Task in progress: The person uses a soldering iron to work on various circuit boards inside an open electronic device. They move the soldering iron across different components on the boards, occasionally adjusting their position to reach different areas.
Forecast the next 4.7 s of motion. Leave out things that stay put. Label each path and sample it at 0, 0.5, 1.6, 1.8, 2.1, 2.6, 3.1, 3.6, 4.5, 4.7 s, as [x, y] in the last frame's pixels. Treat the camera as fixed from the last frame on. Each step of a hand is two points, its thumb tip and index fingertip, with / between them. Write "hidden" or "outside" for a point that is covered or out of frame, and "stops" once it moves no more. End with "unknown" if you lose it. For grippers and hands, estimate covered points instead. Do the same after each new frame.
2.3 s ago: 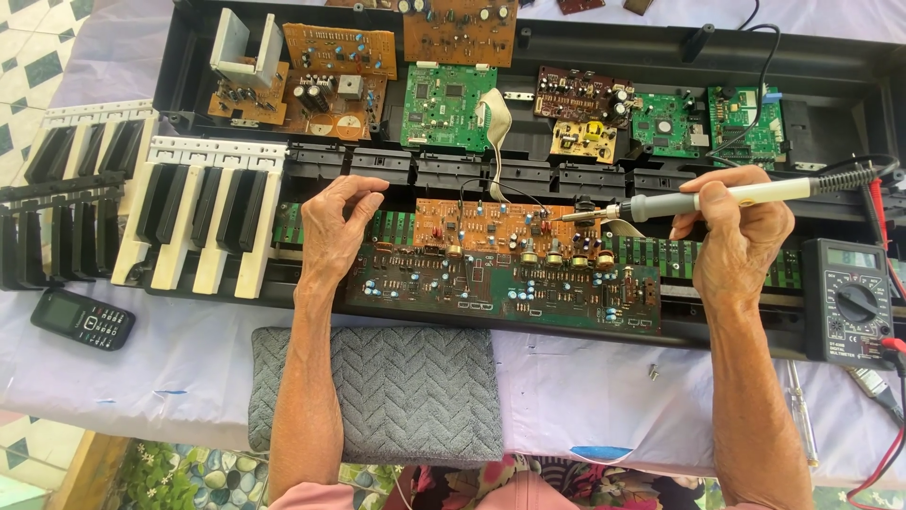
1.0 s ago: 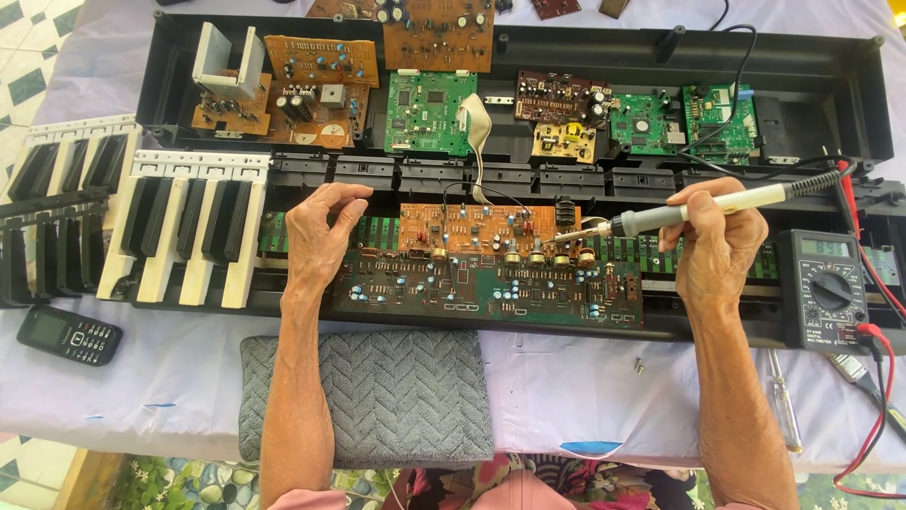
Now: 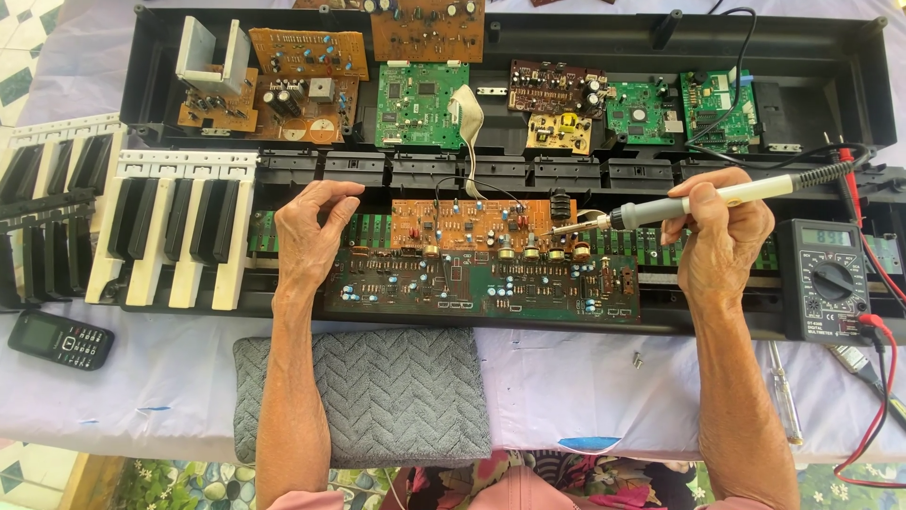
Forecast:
grey and white soldering iron: [697, 204] [707, 203] [720, 196] [725, 195] [724, 195] [731, 191] [723, 194] [715, 197] [703, 198] [692, 199]
right hand: [698, 182]/[677, 200] [711, 182]/[688, 199] [729, 171]/[705, 192] [737, 169]/[714, 191] [735, 170]/[711, 192] [743, 166]/[717, 188] [731, 168]/[706, 191] [725, 171]/[696, 195] [711, 174]/[686, 193] [700, 176]/[674, 194]

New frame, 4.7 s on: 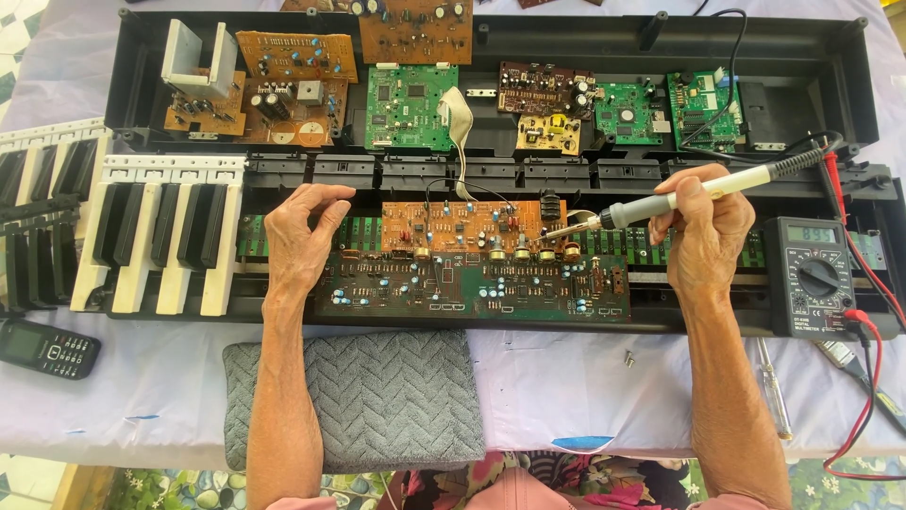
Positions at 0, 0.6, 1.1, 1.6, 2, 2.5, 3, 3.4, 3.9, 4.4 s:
grey and white soldering iron: [679, 198] [677, 198] [677, 197] [671, 201] [680, 200] [698, 199] [689, 202] [682, 205] [677, 204] [672, 204]
right hand: [686, 176]/[662, 194] [683, 177]/[658, 194] [687, 176]/[662, 192] [678, 178]/[654, 194] [692, 176]/[665, 194] [711, 172]/[683, 195] [697, 174]/[673, 199] [694, 180]/[669, 200] [689, 180]/[664, 199] [682, 182]/[656, 200]

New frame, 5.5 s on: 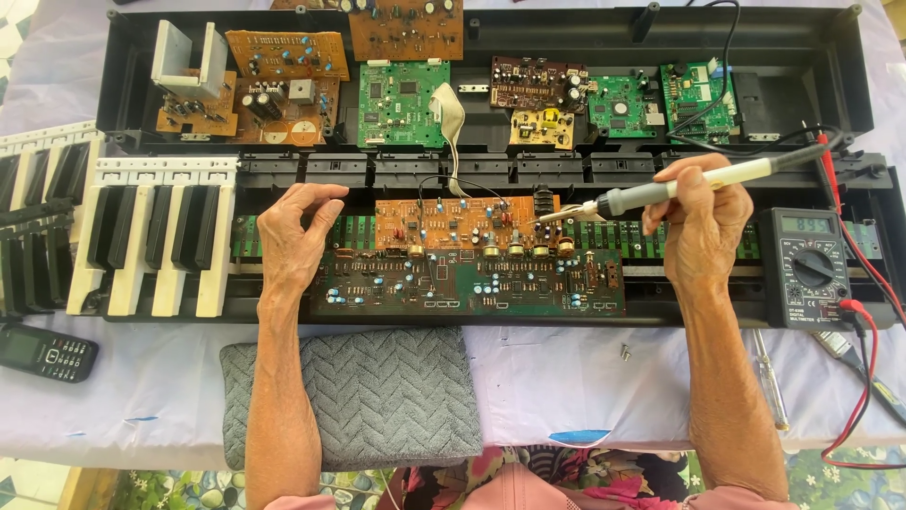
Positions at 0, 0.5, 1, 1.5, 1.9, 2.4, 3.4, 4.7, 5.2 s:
grey and white soldering iron: [677, 188] [644, 194] [624, 203] [620, 204] [619, 204] [615, 212] [618, 213] [636, 207] [625, 208]
right hand: [687, 165]/[661, 182] [646, 180]/[626, 190] [629, 191]/[608, 199] [624, 193]/[606, 200] [622, 192]/[606, 201] [615, 203]/[602, 207] [625, 208]/[609, 206] [645, 191]/[623, 206] [633, 196]/[612, 205]

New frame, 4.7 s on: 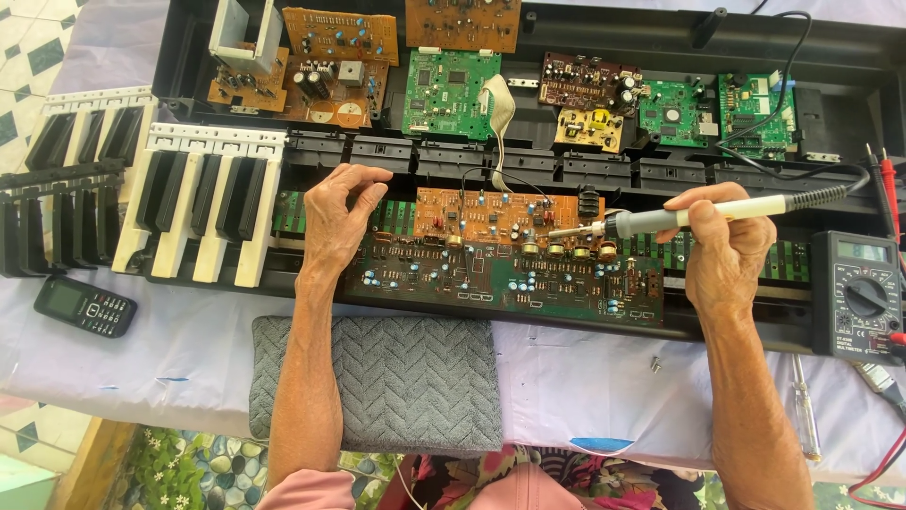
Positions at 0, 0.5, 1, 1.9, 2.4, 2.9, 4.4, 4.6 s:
grey and white soldering iron: [687, 217] [676, 216] [669, 217] [677, 214] [681, 217] [635, 237] [673, 234] [674, 236]
right hand: [699, 201]/[672, 214] [687, 204]/[660, 212] [677, 204]/[651, 214] [687, 198]/[662, 211] [694, 207]/[672, 206] [635, 238]/[626, 227] [687, 219]/[661, 227] [687, 220]/[663, 227]

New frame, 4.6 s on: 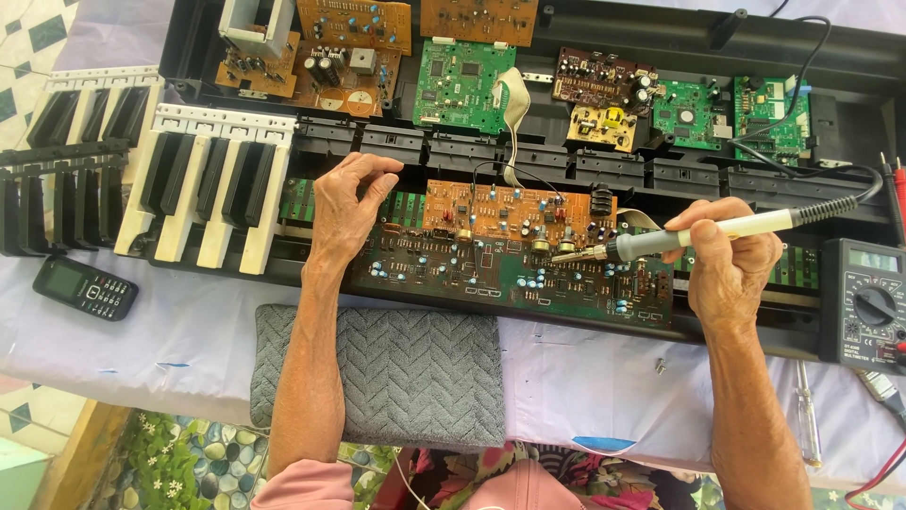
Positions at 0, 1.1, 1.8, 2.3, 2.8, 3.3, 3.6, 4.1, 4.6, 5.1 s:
grey and white soldering iron: [688, 238] [687, 235] [682, 239] [731, 225] [725, 227] [757, 223] [779, 223] [770, 217] [772, 216] [869, 143]
right hand: [703, 222]/[677, 228] [700, 213]/[673, 230] [697, 218]/[670, 234] [755, 198]/[718, 221] [747, 199]/[712, 221] [782, 196]/[742, 218] [811, 194]/[764, 221] [794, 191]/[752, 218] [795, 187]/[756, 214] outside/[857, 131]

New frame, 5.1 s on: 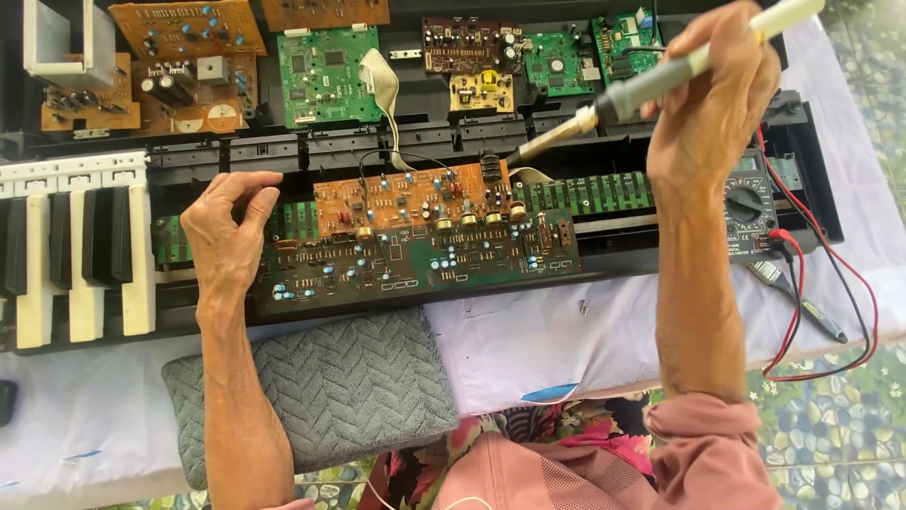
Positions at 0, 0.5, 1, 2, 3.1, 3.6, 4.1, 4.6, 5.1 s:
grey and white soldering iron: [691, 65] outside [601, 11] [573, 17] [551, 4] [556, 5] [551, 8] [544, 9] [531, 19]
right hand: [732, 21]/[681, 55] outside outside/[587, 6] outside/[561, 4] outside outside outside outside outside/[521, 7]

